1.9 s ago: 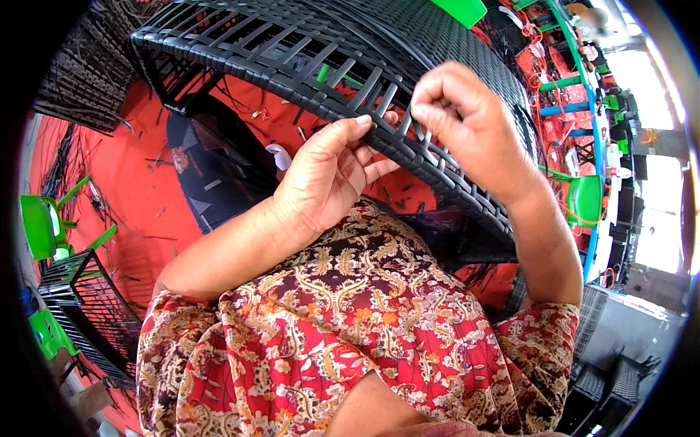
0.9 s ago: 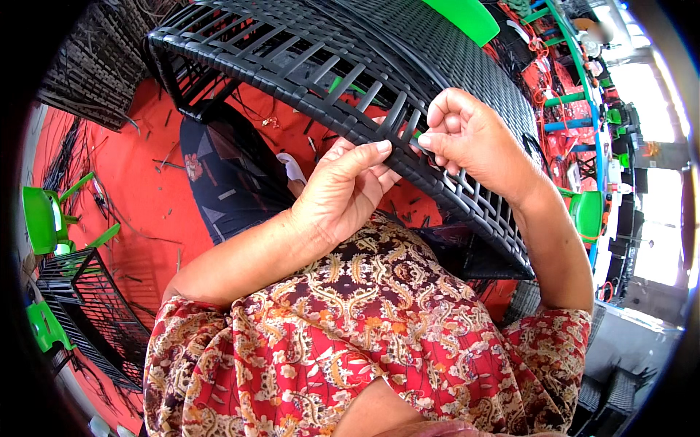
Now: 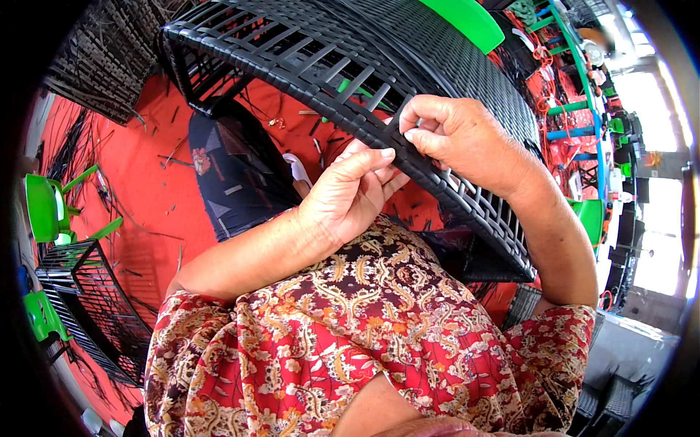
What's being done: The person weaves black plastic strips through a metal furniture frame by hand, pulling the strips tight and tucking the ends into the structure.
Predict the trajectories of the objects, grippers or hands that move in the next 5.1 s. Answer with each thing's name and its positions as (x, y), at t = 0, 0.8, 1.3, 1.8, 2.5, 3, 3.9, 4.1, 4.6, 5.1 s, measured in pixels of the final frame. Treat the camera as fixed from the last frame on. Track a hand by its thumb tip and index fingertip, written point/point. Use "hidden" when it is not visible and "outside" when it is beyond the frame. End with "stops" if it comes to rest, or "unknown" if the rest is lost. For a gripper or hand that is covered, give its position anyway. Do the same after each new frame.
black plastic weaving strip: (400, 131) (400, 116) (395, 120) (382, 116) (368, 96) (361, 101) (363, 73) (357, 67) (336, 56) (359, 59)
left hand: (387, 150)/(397, 132) (353, 123)/(360, 106) (355, 123)/(364, 108) (357, 127)/(369, 114) (328, 113)/(338, 91) (316, 102)/(327, 86) (360, 78)/(349, 70) (342, 66)/(337, 62) (327, 43)/(326, 50) (359, 58)/(351, 57)
right hand: (414, 136)/(412, 136) (402, 100)/(400, 103) (401, 127)/(419, 135) (392, 123)/(409, 122) (369, 83)/(376, 92) (371, 95)/(379, 89) (376, 72)/(369, 64) (362, 68)/(355, 60) (343, 65)/(341, 56) (366, 66)/(364, 59)

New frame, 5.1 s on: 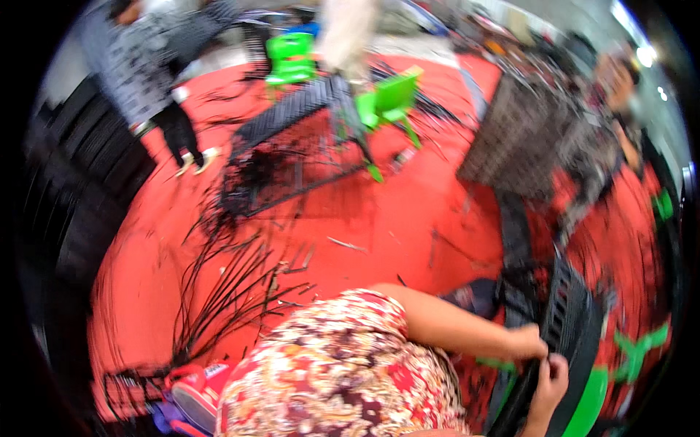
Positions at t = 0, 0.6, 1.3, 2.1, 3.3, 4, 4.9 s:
black plastic weaving strip: (546, 356) (541, 320) (535, 327) (544, 306) (541, 280) (541, 275) (559, 291)
left hand: (547, 356)/(544, 350) (536, 315)/(540, 314) (526, 316)/(532, 310) (531, 284)/(536, 292) (532, 269)/(535, 273) (535, 267)/(538, 270) (556, 292)/(555, 283)
right hand: (544, 363)/(547, 359) (547, 319)/(546, 320) (541, 329)/(544, 333) (552, 304)/(553, 304) (545, 280)/(546, 284) (546, 276)/(551, 279) (564, 293)/(566, 290)

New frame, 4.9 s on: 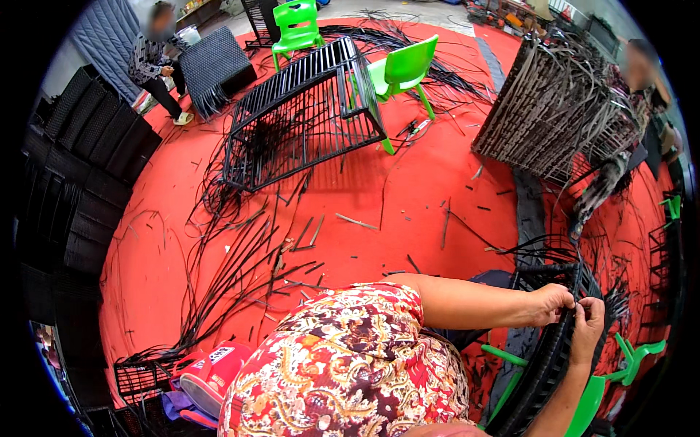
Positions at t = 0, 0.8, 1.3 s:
black plastic weaving strip: (575, 305) (580, 295) (579, 278)
left hand: (572, 304)/(573, 294) (584, 284)/(572, 287) (578, 274)/(579, 282)
right hand: (580, 308)/(583, 306) (580, 302)/(578, 301) (582, 281)/(582, 277)

